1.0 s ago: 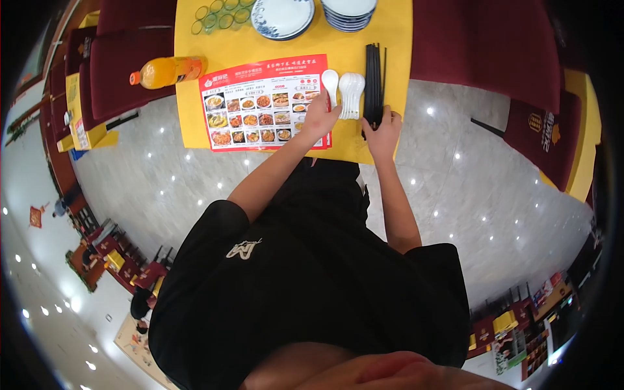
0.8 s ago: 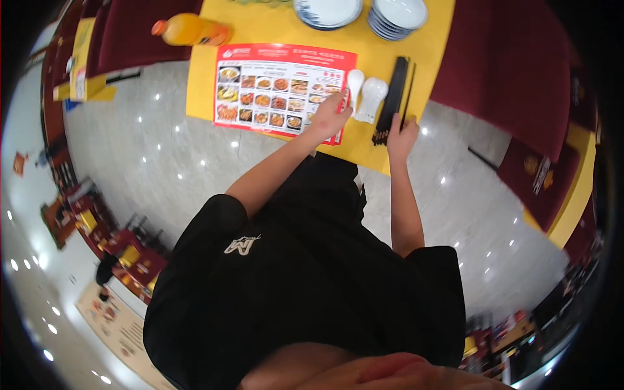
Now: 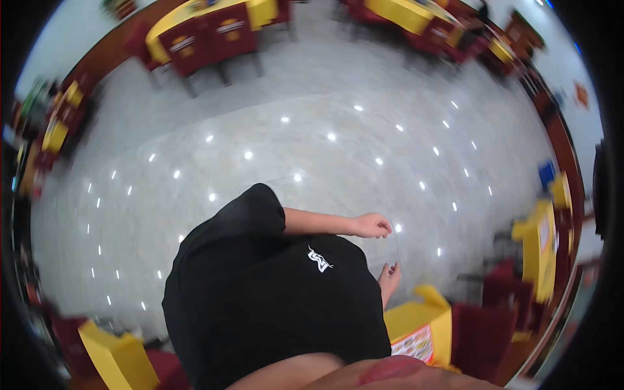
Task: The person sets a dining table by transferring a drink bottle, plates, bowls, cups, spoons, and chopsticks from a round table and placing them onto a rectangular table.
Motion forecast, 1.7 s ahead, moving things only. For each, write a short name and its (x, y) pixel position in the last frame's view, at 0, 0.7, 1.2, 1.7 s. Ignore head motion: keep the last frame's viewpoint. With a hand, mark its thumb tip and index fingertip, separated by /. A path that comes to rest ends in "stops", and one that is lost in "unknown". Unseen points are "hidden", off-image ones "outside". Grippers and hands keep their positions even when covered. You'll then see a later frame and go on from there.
left hand: (385, 236)/(388, 236) (201, 147)/(205, 149) (192, 195)/(194, 198) (302, 168)/(309, 171)
right hand: (385, 268)/(396, 265) (308, 131)/(310, 131) (238, 99)/(242, 103) (194, 126)/(197, 126)

